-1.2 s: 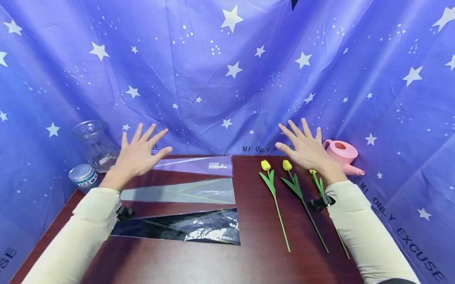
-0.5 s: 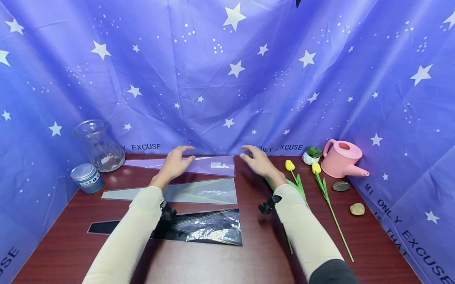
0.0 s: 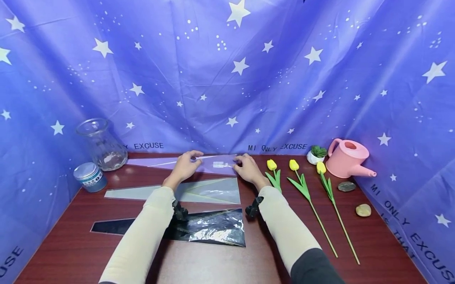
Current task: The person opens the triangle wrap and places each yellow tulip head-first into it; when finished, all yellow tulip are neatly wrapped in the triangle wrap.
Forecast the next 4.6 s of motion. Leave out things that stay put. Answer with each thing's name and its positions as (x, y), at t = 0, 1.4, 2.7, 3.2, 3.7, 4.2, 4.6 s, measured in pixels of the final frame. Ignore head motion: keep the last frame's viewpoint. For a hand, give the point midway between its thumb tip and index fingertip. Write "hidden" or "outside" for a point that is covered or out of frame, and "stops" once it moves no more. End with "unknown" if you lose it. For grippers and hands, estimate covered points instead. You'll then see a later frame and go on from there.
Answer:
purple triangular flower wrap: (199, 165) (182, 165) stops
yellow tulip: (279, 193) (279, 193) (282, 198) (283, 184) (286, 154) (283, 149) (264, 153)
left hand: (205, 158) (213, 163) stops
right hand: (236, 163) (255, 160) (288, 209) (289, 195) (281, 161) (273, 153) (255, 156)

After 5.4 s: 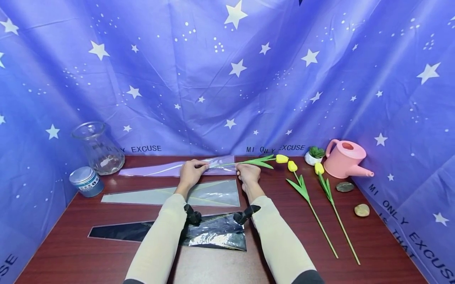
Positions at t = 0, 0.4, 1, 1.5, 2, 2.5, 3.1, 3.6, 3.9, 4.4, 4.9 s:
yellow tulip: (247, 163) (246, 168) (244, 168) (244, 168) (235, 168) (228, 168) (221, 169) (218, 170) (218, 170) (214, 170) (205, 171)
right hand: (238, 166) (243, 165) (276, 160) (273, 168) (265, 167) (256, 168) (250, 169) (248, 168) (257, 169) (253, 169) (238, 168)

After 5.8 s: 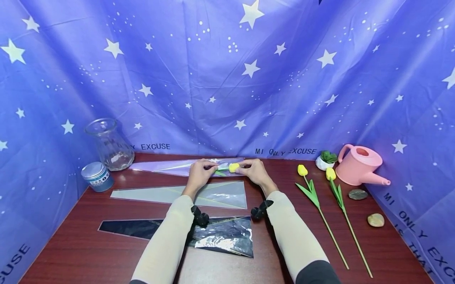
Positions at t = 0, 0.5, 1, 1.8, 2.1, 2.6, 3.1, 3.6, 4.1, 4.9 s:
left hand: (221, 167) (222, 167) (219, 164) (222, 195) stops
right hand: (239, 169) (251, 176) (244, 194) (245, 194) (245, 191) (241, 187) (241, 188) (241, 186) (245, 187) (325, 210)

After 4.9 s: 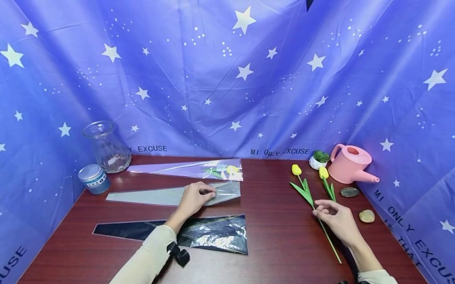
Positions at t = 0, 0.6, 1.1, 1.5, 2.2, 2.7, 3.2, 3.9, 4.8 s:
yellow tulip: (312, 204) (312, 204) (310, 190) (295, 175) (289, 173) (267, 176) (254, 181) (251, 195) (252, 195)
right hand: (318, 207) (319, 214) (315, 200) (294, 185) (279, 178) (259, 181) (246, 187) (244, 193) (290, 185)

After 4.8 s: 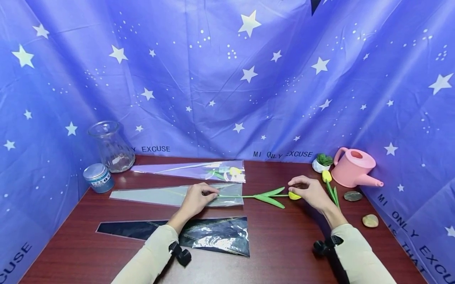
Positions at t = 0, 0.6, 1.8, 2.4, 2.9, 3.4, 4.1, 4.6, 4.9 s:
yellow tulip: (255, 196) (254, 197) (223, 196) (222, 196) (221, 196) (212, 196) (201, 195) (196, 195) (194, 195)
right hand: (293, 187) (288, 197) (255, 199) (265, 197) (267, 197) (255, 194) (241, 194) (237, 194) (235, 194)

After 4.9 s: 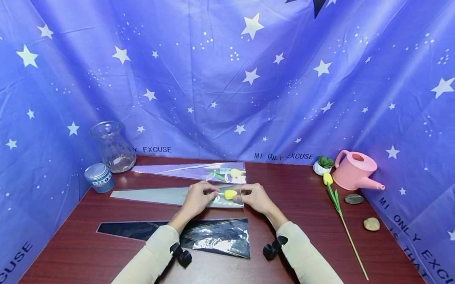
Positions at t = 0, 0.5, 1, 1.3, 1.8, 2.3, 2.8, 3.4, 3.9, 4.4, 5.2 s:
black triangular flower wrap: (183, 234) (183, 234) (183, 234) (176, 233) (178, 232) (177, 231) stops
left hand: (222, 193) (223, 192) (225, 214) (223, 233) (223, 236) (221, 234) (220, 229) stops
right hand: (236, 196) (256, 204) (249, 235) (247, 236) (247, 238) (246, 230) (276, 205) (350, 215) (353, 224) (347, 223) (343, 213)

